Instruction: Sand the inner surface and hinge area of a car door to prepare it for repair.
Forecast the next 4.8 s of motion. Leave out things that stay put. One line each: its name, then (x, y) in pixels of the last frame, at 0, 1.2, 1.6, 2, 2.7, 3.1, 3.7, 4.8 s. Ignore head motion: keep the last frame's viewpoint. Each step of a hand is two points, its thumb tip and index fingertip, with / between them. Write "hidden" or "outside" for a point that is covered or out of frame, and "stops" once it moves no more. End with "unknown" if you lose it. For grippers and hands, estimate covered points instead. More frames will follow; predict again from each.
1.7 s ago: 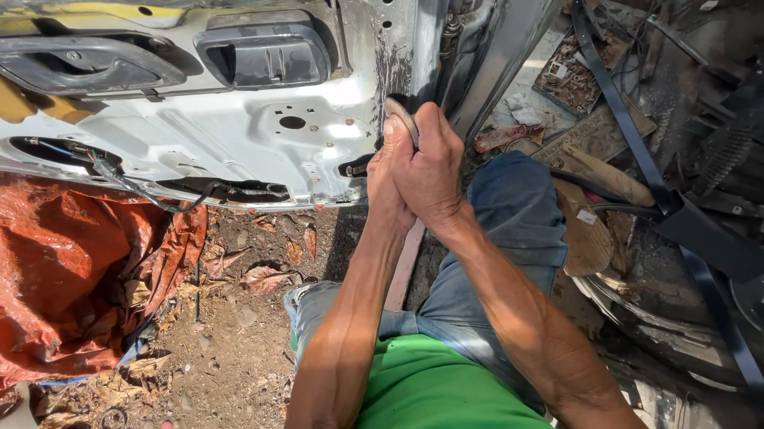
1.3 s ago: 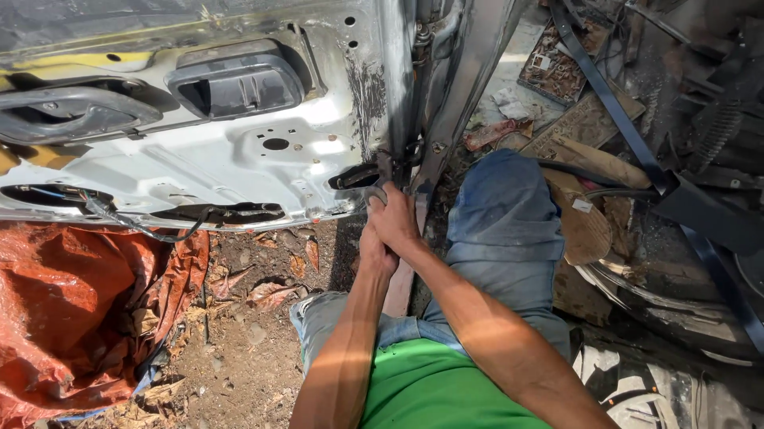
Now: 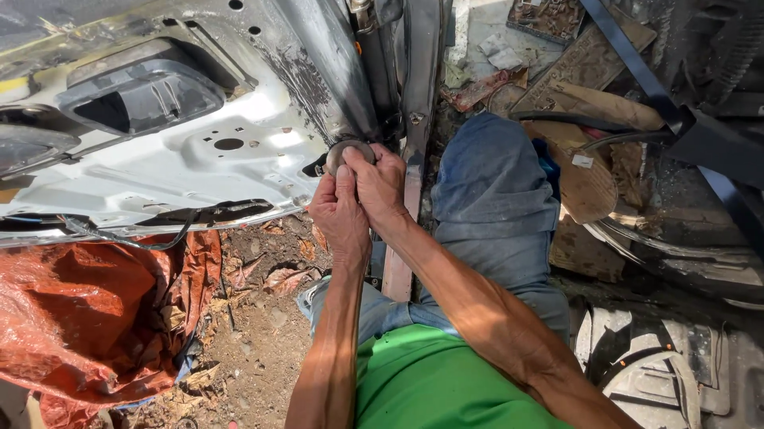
folded gray sandpaper: (349, 155) (346, 162) (348, 177) (344, 166) (355, 159) (354, 189) (344, 174) (361, 185)
left hand: (340, 177)/(345, 177) (348, 184)/(352, 199) (340, 179)/(343, 198) (334, 174)/(336, 199) (344, 171)/(345, 191) (349, 200)/(352, 205) (334, 186)/(338, 194) (347, 174)/(353, 199)
right hand: (341, 156)/(345, 166) (335, 157)/(335, 167) (352, 174)/(351, 180) (348, 167)/(348, 178) (350, 164)/(349, 174) (355, 181)/(352, 183) (345, 173)/(350, 182) (357, 163)/(355, 174)

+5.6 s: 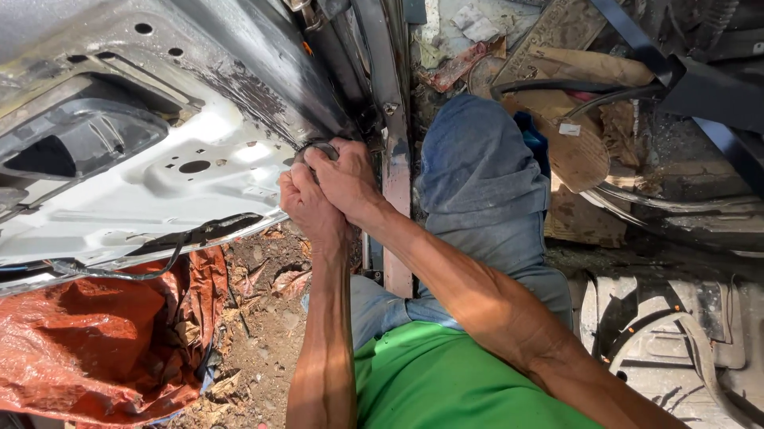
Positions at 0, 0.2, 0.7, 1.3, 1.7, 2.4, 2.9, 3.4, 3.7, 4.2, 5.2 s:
folded gray sandpaper: (316, 154) (320, 156) (331, 147) (325, 149) (323, 164) (329, 129) (333, 144) (360, 139) (315, 154) (292, 137) (308, 170)
left hand: (313, 161)/(325, 179) (304, 160)/(318, 178) (308, 158)/(321, 178) (302, 149)/(316, 168) (307, 160)/(319, 180) (314, 145)/(325, 148) (316, 150)/(325, 160) (347, 144)/(349, 158) (321, 170)/(323, 184) (289, 154)/(293, 169) (293, 174)/(296, 193)
right hand: (311, 156)/(315, 170) (312, 148)/(315, 163) (315, 147)/(322, 162) (310, 138)/(319, 156) (312, 134)/(324, 153) (321, 130)/(323, 137) (323, 136)/(327, 146) (354, 134)/(358, 146) (304, 152)/(312, 162) (287, 133)/(293, 154) (280, 135)/(291, 151)

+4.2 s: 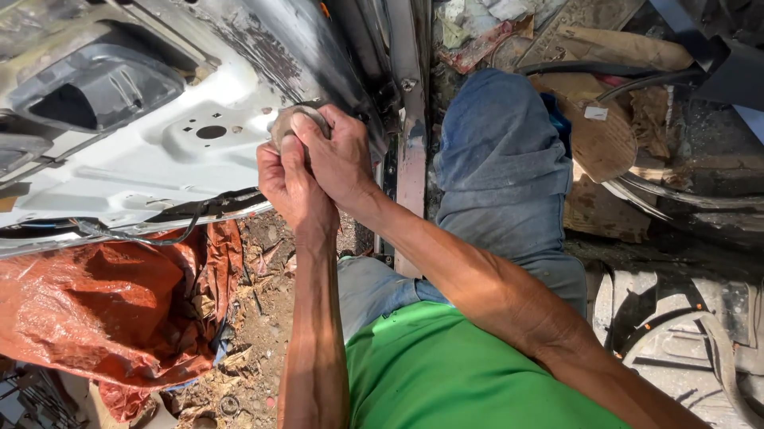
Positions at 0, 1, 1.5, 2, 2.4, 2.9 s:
folded gray sandpaper: (298, 123) (314, 156) (309, 138) (323, 135) (223, 109) (325, 129)
left hand: (296, 140)/(301, 156) (300, 161)/(303, 180) (285, 157)/(296, 162) (307, 154)/(320, 159) (219, 138)/(239, 139) (322, 154)/(336, 150)
right hand: (292, 119)/(299, 140) (283, 121)/(295, 138) (304, 137)/(314, 144) (308, 132)/(311, 137) (218, 113)/(224, 117) (307, 128)/(309, 128)

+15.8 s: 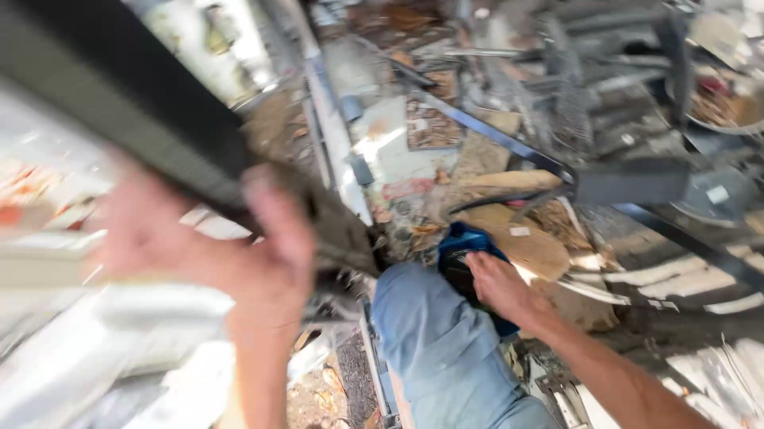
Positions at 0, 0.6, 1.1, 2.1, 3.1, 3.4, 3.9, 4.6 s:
folded gray sandpaper: hidden hidden (400, 258) (341, 249) (285, 248) (313, 256) (310, 243) (305, 239)
left hand: (240, 193)/(199, 153) (368, 325)/(362, 302) (393, 291)/(386, 266) (327, 280)/(316, 271) (338, 282)/(278, 255) (352, 282)/(304, 256) (302, 262)/(285, 262) (290, 262)/(293, 275)
right hand: (474, 276)/(474, 268) (512, 215)/(520, 223) (413, 267)/(410, 253) (338, 244)/(358, 243) (308, 293)/(322, 261) (330, 271)/(347, 261) (313, 248)/(331, 245) (320, 244)/(332, 242)

